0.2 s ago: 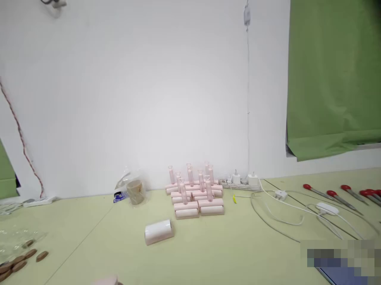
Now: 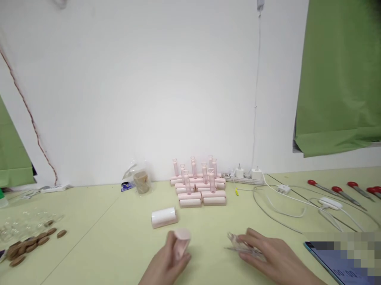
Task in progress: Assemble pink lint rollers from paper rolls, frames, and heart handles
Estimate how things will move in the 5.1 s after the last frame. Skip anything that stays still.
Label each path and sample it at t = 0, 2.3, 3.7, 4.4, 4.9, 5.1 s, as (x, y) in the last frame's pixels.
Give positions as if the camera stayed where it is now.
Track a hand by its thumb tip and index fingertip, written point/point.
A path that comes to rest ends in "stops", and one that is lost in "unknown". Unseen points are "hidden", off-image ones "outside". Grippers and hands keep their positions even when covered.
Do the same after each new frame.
thin metal prying tool: (244, 250) (243, 227) hidden (217, 235) (227, 255) (233, 267)
white paper roll in clear cover: (164, 217) (164, 217) (164, 216) (152, 211) stops
pink roller frame: (181, 244) (241, 215) stops
clear pink handle tube: (250, 251) (200, 255) (251, 225) stops
pink heart handle cap: (233, 237) hidden (275, 227) stops
pink roller frame: (214, 194) (214, 194) (214, 194) (209, 235) (195, 216) (206, 252)
white paper roll: (214, 200) (214, 200) (214, 200) (210, 247) (195, 226) (204, 235)
clear pink roller cover: (214, 203) (214, 203) (214, 203) (211, 253) (190, 227) (187, 222)
clear pink handle tube: (212, 183) (212, 183) (212, 183) (208, 219) (215, 209) (227, 283)
pink heart handle cap: (211, 173) (211, 173) (211, 173) (207, 202) (233, 196) (236, 215)
left hand: (184, 253)/(180, 242) (196, 265)/(199, 254) (172, 216)/(165, 206) (209, 256)/(196, 221) (187, 230)/(177, 210) (184, 220)/(190, 221)
right hand: (245, 251)/(238, 244) (247, 229)/(239, 225) unknown

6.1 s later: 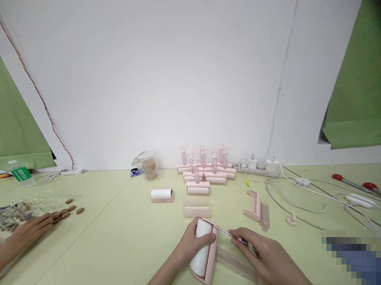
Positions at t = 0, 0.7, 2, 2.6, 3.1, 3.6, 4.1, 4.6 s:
thin metal prying tool: (232, 236) (229, 231) (221, 220) (205, 208) (209, 182) (204, 166) (223, 170) (248, 176)
white paper roll: (201, 248) (206, 252) (190, 223) (185, 199) (188, 187) (196, 185) (194, 178) (202, 206)
left hand: (214, 236)/(210, 227) (220, 239)/(211, 231) (194, 205)/(194, 206) (191, 203)/(188, 196) (193, 191)/(191, 182) (203, 186)/(198, 179) (193, 172)/(186, 166) (208, 213)/(208, 199)
right hand: (237, 239)/(230, 239) (230, 231)/(225, 233) (224, 221)/(220, 225) (207, 206)/(202, 212) (209, 182)/(207, 183) (202, 173)/(201, 173) (192, 199)/(193, 197) (243, 179)/(237, 182)

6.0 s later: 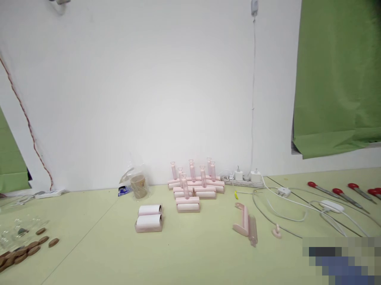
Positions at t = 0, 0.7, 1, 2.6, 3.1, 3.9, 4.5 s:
thin metal prying tool: hidden hidden outside (288, 244) (303, 243) (238, 235) (232, 240)
pink roller frame: hidden (222, 216) (238, 213) stops
clear pink handle tube: hidden hidden (273, 261) (218, 254) (247, 241) (248, 218) (248, 218)
pink roller frame: (188, 200) (188, 200) (188, 200) (188, 200) (188, 200) (198, 216) (206, 225)
white paper roll: (188, 207) (188, 207) (188, 207) (188, 207) (188, 207) (201, 222) (200, 217)
clear pink roller cover: (188, 211) (188, 211) (188, 211) (188, 211) (188, 211) (203, 225) hidden
clear pink handle with heart cap: (185, 188) (185, 188) (185, 188) (185, 188) (185, 188) (196, 202) (236, 239)

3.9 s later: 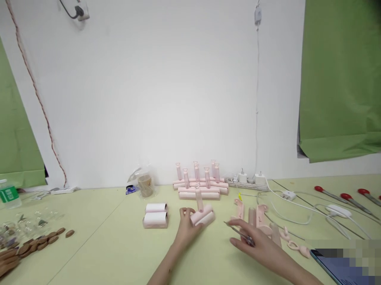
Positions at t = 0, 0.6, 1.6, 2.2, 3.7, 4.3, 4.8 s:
thin metal prying tool: (239, 233) (233, 236) (221, 236) (216, 235) (213, 224) (204, 201) (205, 198)
pink roller frame: (201, 214) (210, 221) (206, 253) (211, 258) (208, 252) stops
white paper roll: (205, 219) (205, 213) (198, 249) (203, 254) (192, 224) (193, 208) (196, 211)
clear pink roller cover: (207, 222) hidden (200, 217) stops
clear pink handle with heart cap: (199, 201) (237, 233) (225, 261) (222, 257) (224, 247) stops
left hand: (199, 224)/(196, 215) (191, 213)/(185, 203) (209, 237)/(207, 230) (213, 237)/(210, 236) (198, 217)/(195, 220) (196, 215)/(195, 206) (199, 220)/(198, 209)
right hand: (232, 237)/(227, 226) (229, 238)/(222, 230) (233, 245)/(221, 236) (234, 251)/(218, 239) (218, 230)/(209, 226) (201, 209)/(196, 205) (203, 207)/(202, 205)

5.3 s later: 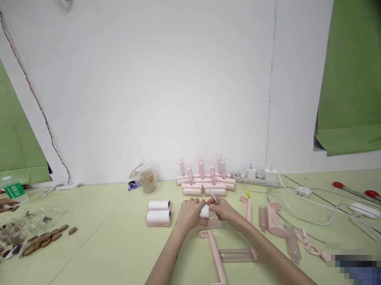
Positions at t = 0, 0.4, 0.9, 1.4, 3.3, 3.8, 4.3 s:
thin metal prying tool: (214, 197) (220, 189) (217, 181) hidden hidden hidden outside
pink roller frame: (216, 256) (216, 256) (216, 256) (216, 256) hidden hidden (252, 223)
white paper roll: (202, 211) (195, 203) (207, 200) (195, 185) (156, 209) stops
clear pink handle with heart cap: (237, 255) (237, 255) (237, 255) (237, 255) hidden hidden (271, 251)
left hand: (205, 221)/(204, 209) (201, 209)/(197, 198) (213, 205)/(208, 193) (198, 187)/(188, 178) unknown
right hand: (208, 207)/(208, 206) (218, 186)/(214, 193) (213, 186)/(208, 181) (206, 198)/(204, 203) unknown

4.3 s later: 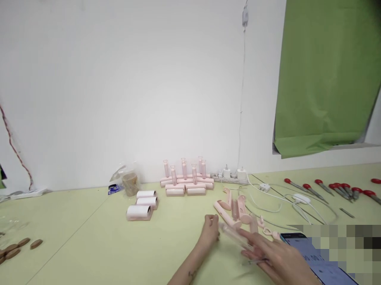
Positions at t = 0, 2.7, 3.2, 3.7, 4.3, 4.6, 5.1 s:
clear pink handle with heart cap: (236, 236) hidden hidden (208, 219) (217, 213) (220, 211) (226, 207)
pink lint roller with heart handle: (195, 187) (195, 187) (195, 187) (195, 187) (195, 187) (194, 187) (194, 231)
clear pink roller cover: (196, 194) (196, 194) (196, 194) (196, 194) (196, 194) (194, 194) (195, 244)

